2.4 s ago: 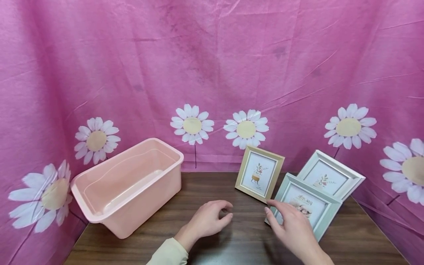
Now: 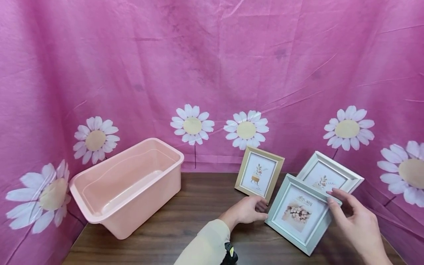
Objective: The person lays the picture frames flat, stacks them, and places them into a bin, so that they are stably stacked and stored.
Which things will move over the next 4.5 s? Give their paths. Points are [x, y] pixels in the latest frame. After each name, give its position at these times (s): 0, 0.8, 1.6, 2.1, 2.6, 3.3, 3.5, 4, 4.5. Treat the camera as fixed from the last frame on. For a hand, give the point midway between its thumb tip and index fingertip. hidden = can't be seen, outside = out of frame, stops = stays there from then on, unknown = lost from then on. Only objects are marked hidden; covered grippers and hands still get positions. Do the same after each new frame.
mint green picture frame with flower print: [302, 213] [301, 213] [298, 213] [289, 209] [276, 204] [256, 196] [252, 195] [242, 190] [234, 188]
left hand: [273, 214] [276, 217] [271, 215] [263, 215] [252, 214] [235, 212] [232, 212] [222, 209] [218, 206]
right hand: [340, 197] [339, 200] [338, 197] [328, 188] [309, 178] [284, 170] [277, 167] [264, 160] [256, 157]

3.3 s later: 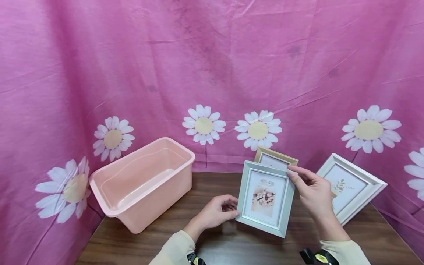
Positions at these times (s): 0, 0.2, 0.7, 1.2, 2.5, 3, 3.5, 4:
mint green picture frame with flower print: [266, 198] [262, 197] [250, 191] [242, 189] [241, 186] [241, 184] [238, 184] [235, 185]
left hand: [245, 213] [241, 213] [231, 210] [227, 206] [226, 204] [224, 209] [218, 205] [210, 200]
right hand: [296, 172] [289, 168] [275, 162] [267, 158] [266, 154] [267, 154] [267, 157] [267, 165]

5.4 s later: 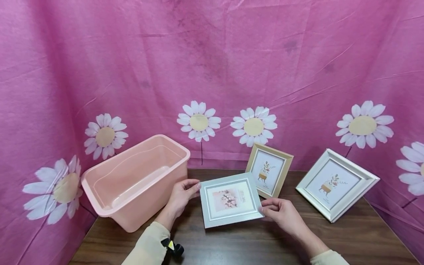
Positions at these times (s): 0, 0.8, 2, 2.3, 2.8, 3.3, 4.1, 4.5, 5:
mint green picture frame with flower print: [230, 199] [230, 207] [228, 211] stops
left hand: [204, 186] [206, 189] [207, 193] [207, 194] [207, 195] [206, 195] [206, 191] [209, 190] [214, 189]
right hand: [265, 211] [263, 225] [260, 225] [259, 226] [259, 226] [260, 226] [269, 213] [275, 203] [283, 191]

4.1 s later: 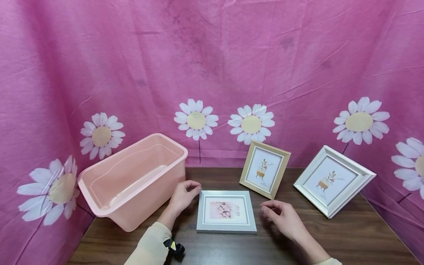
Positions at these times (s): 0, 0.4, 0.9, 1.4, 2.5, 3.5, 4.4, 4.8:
left hand: [204, 189] [207, 189] [212, 188] [219, 188] [233, 184] [237, 185] [236, 184] [235, 182]
right hand: [267, 210] [273, 200] [281, 188] [287, 178] [299, 158] [295, 157] [298, 153] [300, 151]

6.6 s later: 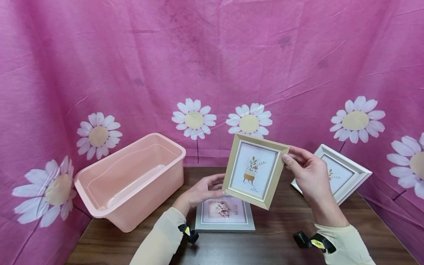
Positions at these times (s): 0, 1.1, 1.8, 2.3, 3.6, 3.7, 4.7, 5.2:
gold picture frame with deer print: [255, 171] [250, 172] [241, 175] [239, 178] [230, 188] [229, 188] [224, 200] [225, 202]
left hand: [232, 185] [223, 187] [211, 184] [207, 180] [201, 176] [202, 177] [202, 183] [202, 186]
right hand: [291, 153] [286, 159] [281, 167] [279, 176] [266, 200] [265, 201] [257, 221] [257, 222]

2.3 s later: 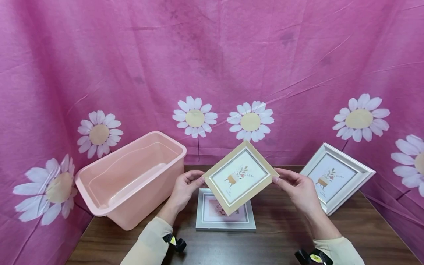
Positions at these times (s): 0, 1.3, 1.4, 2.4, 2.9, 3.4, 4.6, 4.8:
gold picture frame with deer print: [240, 177] [230, 187] [230, 187] [225, 199] [225, 201] stops
left hand: [208, 179] [202, 175] [202, 175] [203, 182] [203, 185] [203, 188] [203, 187] [202, 183]
right hand: [280, 175] [268, 199] [267, 200] [258, 220] [258, 221] [257, 222] [260, 222] [265, 218]

